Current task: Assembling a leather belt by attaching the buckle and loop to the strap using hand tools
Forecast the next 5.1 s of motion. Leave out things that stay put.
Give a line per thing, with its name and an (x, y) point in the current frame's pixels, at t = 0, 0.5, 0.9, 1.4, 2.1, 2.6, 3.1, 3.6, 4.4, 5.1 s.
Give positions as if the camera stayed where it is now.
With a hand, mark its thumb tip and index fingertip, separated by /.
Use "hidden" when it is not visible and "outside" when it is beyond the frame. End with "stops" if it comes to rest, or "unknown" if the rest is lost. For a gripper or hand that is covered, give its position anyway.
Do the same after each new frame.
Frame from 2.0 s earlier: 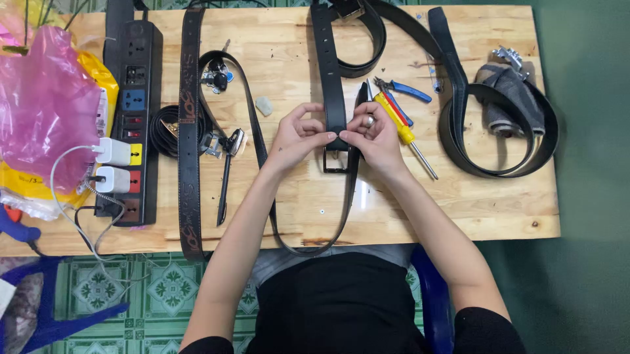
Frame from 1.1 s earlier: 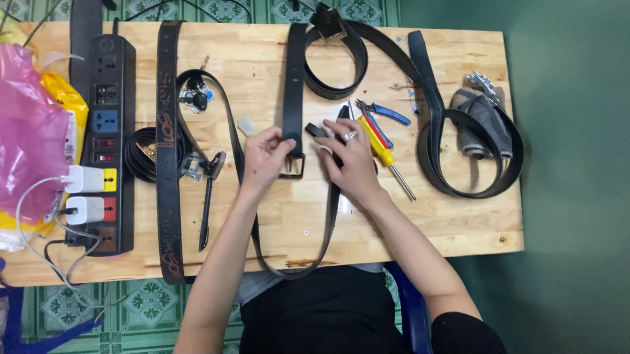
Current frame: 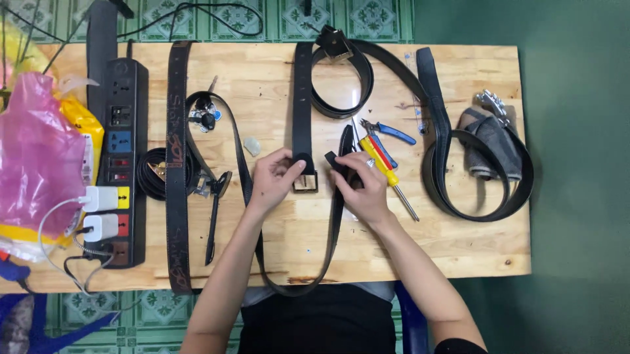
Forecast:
black leather belt strap with punched holes: (302, 100) (304, 108) (307, 115) (323, 185) (286, 123) (286, 126) (287, 123) (290, 123) (292, 124) (296, 124)
metal belt buckle with black leather tab: (305, 179) (310, 186) (312, 191) (310, 298) (324, 193) (321, 193) (323, 189) (319, 193) (316, 201) (318, 202)
small black leather keeper loop: (333, 159) (330, 158) (322, 166) (335, 185) (327, 169) (325, 170) (337, 160) (337, 159) (324, 173) (322, 178)
left hand: (304, 163)/(304, 160) (311, 175)/(307, 166) (302, 162)/(306, 172) (310, 280)/(313, 272) (318, 182)/(313, 169) (315, 181)/(312, 169) (312, 172)/(309, 151) (322, 177)/(309, 157) stops
right hand: (332, 170)/(337, 160) (324, 180)/(327, 166) (318, 183)/(319, 170) (346, 199)/(334, 191) (324, 183)/(326, 170) (326, 180)/(329, 168) (325, 182)/(334, 163) (320, 183)/(332, 160) (332, 180)/(324, 179) (336, 175)/(329, 174)

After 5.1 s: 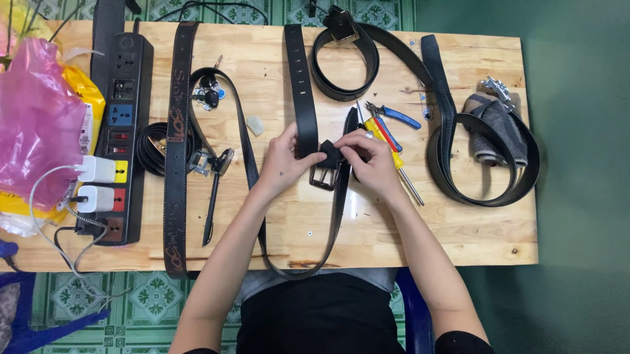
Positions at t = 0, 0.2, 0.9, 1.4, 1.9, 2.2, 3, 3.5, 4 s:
black leather belt strap with punched holes: (303, 93) (302, 93) (308, 92) (290, 88) (279, 92) (269, 93) (268, 93) (280, 94) (281, 92)
metal belt buckle with black leather tab: (324, 175) (322, 177) (319, 182) (323, 166) (322, 157) (322, 161) (328, 159) (329, 170) (329, 170)
small black leather keeper loop: (329, 149) (330, 152) (330, 163) (340, 152) (342, 151) (331, 153) (338, 153) stops
left hand: (329, 153)/(315, 133) (328, 155)/(315, 134) (329, 165)/(314, 148) (292, 149)/(300, 139) (326, 156)/(328, 140) (343, 163)/(333, 139) (341, 160)/(326, 150) (335, 167)/(331, 154) (328, 154)/(332, 160)
right hand: (343, 147)/(336, 145) (342, 148)/(333, 146) (339, 164)/(334, 156) (347, 154)/(348, 144) (352, 150)/(354, 143) (339, 155)/(340, 151) (342, 147)/(349, 136) (338, 151)/(345, 143) (339, 148)/(344, 146)

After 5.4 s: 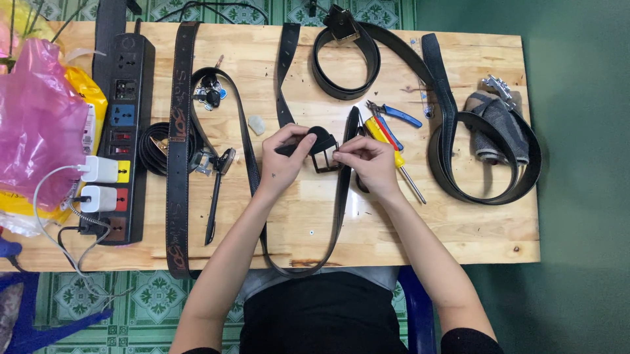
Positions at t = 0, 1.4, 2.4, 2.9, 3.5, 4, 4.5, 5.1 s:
black leather belt strap with punched holes: (280, 91) (277, 92) (284, 89) (286, 89) (289, 92) stops
metal belt buckle with black leather tab: (325, 155) (323, 153) (323, 158) (325, 162) (332, 160) (337, 159) (336, 162) (340, 165)
left hand: (311, 134)/(313, 134) (313, 134)/(313, 134) (316, 137)/(318, 139) (322, 140)/(322, 142) (324, 140)/(324, 141) (330, 143)/(330, 144) stops

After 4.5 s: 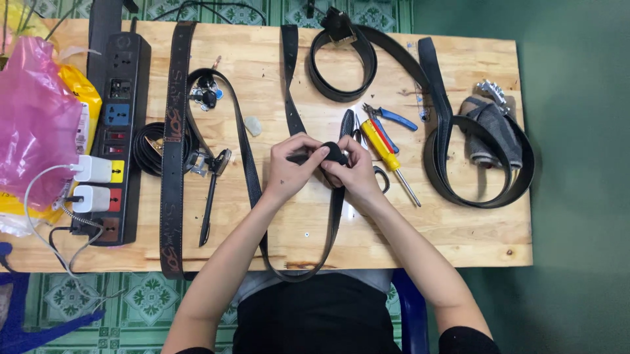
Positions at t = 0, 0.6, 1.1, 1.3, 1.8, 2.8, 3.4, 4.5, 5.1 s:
right hand: (321, 163)/(334, 157) (324, 165)/(335, 161) (332, 154)/(337, 146) (336, 150)/(341, 147) (340, 151)/(344, 148) (321, 166)/(330, 150) (320, 166)/(332, 148) (320, 174)/(330, 142) (333, 160)/(338, 149)

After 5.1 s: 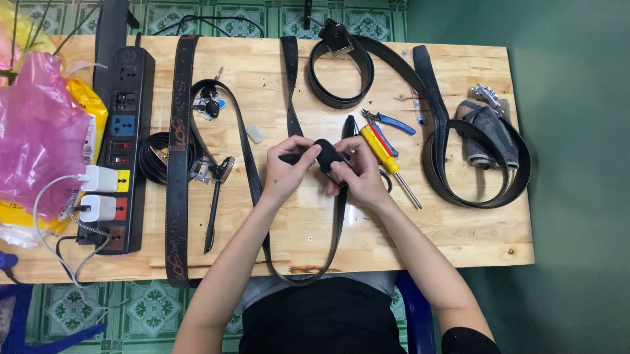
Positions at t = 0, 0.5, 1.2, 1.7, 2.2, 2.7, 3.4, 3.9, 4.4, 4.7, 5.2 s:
black leather belt strap with punched holes: (291, 101) (290, 101) (290, 101) (288, 103) (289, 104) (288, 109) (282, 106) (287, 106) (290, 103) (291, 102) (277, 105)
metal belt buckle with black leather tab: (336, 166) (338, 170) (340, 173) (334, 160) (335, 166) (334, 168) (338, 167) (341, 168) (342, 165) (342, 166) (350, 161)
left hand: (319, 146)/(318, 145) (318, 146)/(318, 145) (324, 149)/(323, 148) (318, 148)/(318, 146) (318, 149)/(321, 151) (309, 153)/(318, 148) (324, 167)/(322, 160) (326, 164)/(326, 150) (324, 159)/(310, 140) (323, 157)/(310, 140) (312, 165)/(315, 154)
right hand: (334, 163)/(339, 153) (353, 145)/(342, 147) (364, 153)/(346, 151) (324, 164)/(337, 148) (323, 167)/(333, 145) (322, 170)/(328, 150) (336, 166)/(340, 156) (332, 169)/(335, 145) (328, 161)/(330, 159) (328, 161)/(331, 161) (337, 154)/(338, 152)

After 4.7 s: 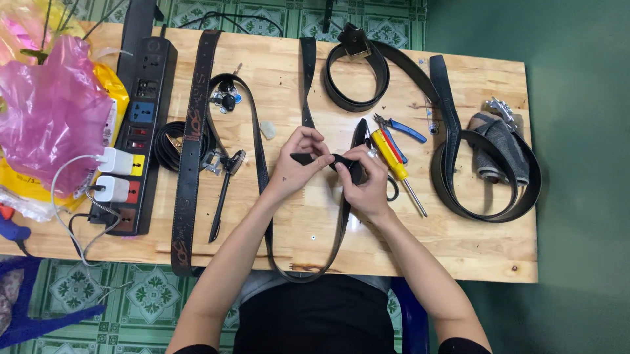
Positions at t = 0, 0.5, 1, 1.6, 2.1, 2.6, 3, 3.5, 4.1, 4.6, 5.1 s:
black leather belt strap with punched holes: (306, 100) (293, 102) (312, 105) (314, 108) (310, 105) (307, 106) (309, 104) (312, 104) (322, 106) (313, 104) (311, 104)
left hand: (333, 157)/(321, 139) (322, 163)/(325, 153) (313, 142)/(318, 151) (322, 159)/(317, 170) (319, 156)/(312, 170) (318, 153)/(314, 167) (323, 154)/(317, 167) (323, 154)/(317, 166) (336, 155)/(335, 144) (334, 150)/(326, 150) (332, 151)/(322, 146)
right hand: (338, 161)/(341, 161) (347, 155)/(349, 152) (345, 158)/(347, 156) (335, 174)/(332, 169) (338, 169)/(337, 162) (329, 173)/(333, 160) (329, 172)/(332, 158) (330, 171)/(337, 152) (338, 167)/(346, 149) (336, 162)/(351, 142) (330, 164)/(350, 157)

